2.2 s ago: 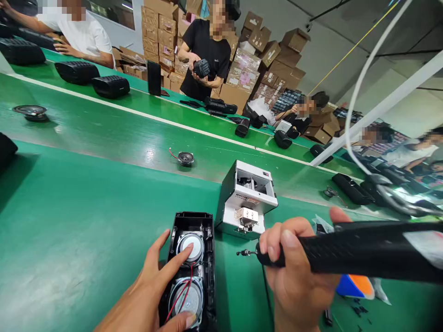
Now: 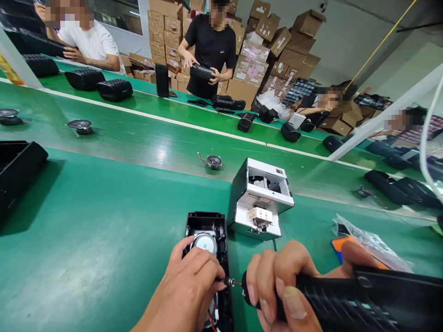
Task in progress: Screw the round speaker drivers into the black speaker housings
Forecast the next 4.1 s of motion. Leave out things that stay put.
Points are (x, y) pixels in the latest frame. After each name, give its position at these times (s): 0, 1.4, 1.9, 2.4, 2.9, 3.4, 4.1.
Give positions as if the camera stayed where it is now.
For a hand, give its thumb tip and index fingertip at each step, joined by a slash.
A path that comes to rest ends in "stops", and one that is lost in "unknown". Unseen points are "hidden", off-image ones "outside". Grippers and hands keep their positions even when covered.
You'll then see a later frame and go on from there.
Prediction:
black electric screwdriver: (350, 301) (317, 286) (257, 257) (397, 222) (366, 312) outside outside
black speaker housing: (208, 266) (207, 274) (198, 259) (203, 263) (207, 274) (207, 281) (210, 281)
left hand: (209, 271)/(220, 286) (191, 308)/(214, 249) (190, 284)/(198, 243) (191, 266)/(194, 231) (193, 272)/(198, 230) (196, 276)/(203, 231) (202, 283)/(202, 232)
right hand: (288, 280)/(348, 253) (229, 274)/(252, 251) (215, 264)/(231, 250) (291, 202)/(339, 186) (330, 276)/(356, 302) (266, 328)/outside (280, 322)/outside

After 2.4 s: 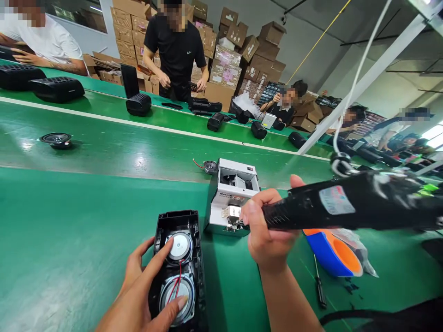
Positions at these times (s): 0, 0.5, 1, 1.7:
black electric screwdriver: (329, 205) (303, 290) (266, 326) outside
black speaker housing: (179, 272) (182, 283) (182, 291) (186, 289)
left hand: (166, 278)/(168, 240) (167, 284)/(173, 239) (170, 287)/(177, 238) (177, 294)/(178, 239)
right hand: (252, 198)/(289, 178) (278, 263)/(298, 282) (230, 326)/outside (248, 316)/outside

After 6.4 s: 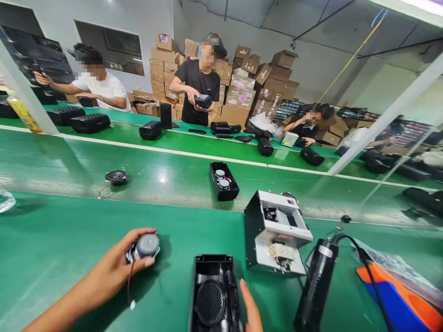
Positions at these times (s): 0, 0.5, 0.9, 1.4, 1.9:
black electric screwdriver: (317, 281) (319, 289) (348, 284) (428, 271) (342, 282)
round speaker driver: (145, 247) (141, 278) (176, 290) (222, 318) (223, 312)
left hand: (155, 255)/(155, 234) (138, 281)/(145, 260) (178, 314)/(179, 279) outside/(232, 309) (211, 324)/(228, 302)

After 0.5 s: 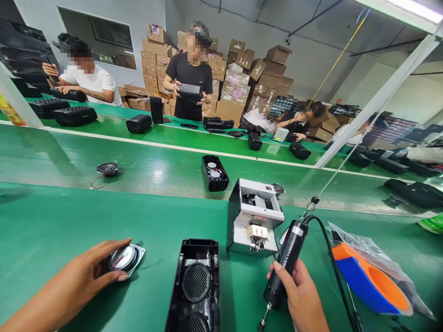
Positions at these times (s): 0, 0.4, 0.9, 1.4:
black electric screwdriver: (286, 261) (303, 251) (347, 226) (280, 238)
round speaker driver: (125, 259) (156, 266) (197, 288) (200, 285)
left hand: (122, 262)/(130, 244) (156, 285)/(159, 256) (180, 301)/(206, 280) (188, 294)/(205, 276)

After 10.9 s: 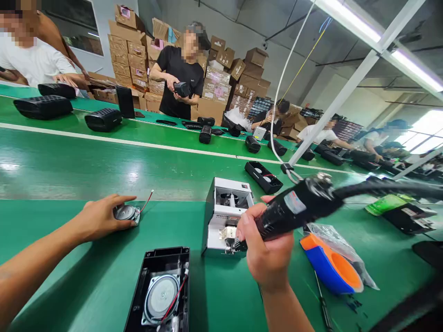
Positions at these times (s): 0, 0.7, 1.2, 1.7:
black electric screwdriver: (287, 210) (340, 325) outside outside
round speaker driver: (126, 214) (107, 254) (128, 306) outside
left hand: (130, 215)/(132, 208) (115, 263)/(123, 240) unknown
right hand: (243, 215)/(262, 204) (278, 297)/(302, 269) (294, 308)/(331, 295) outside/(230, 285)

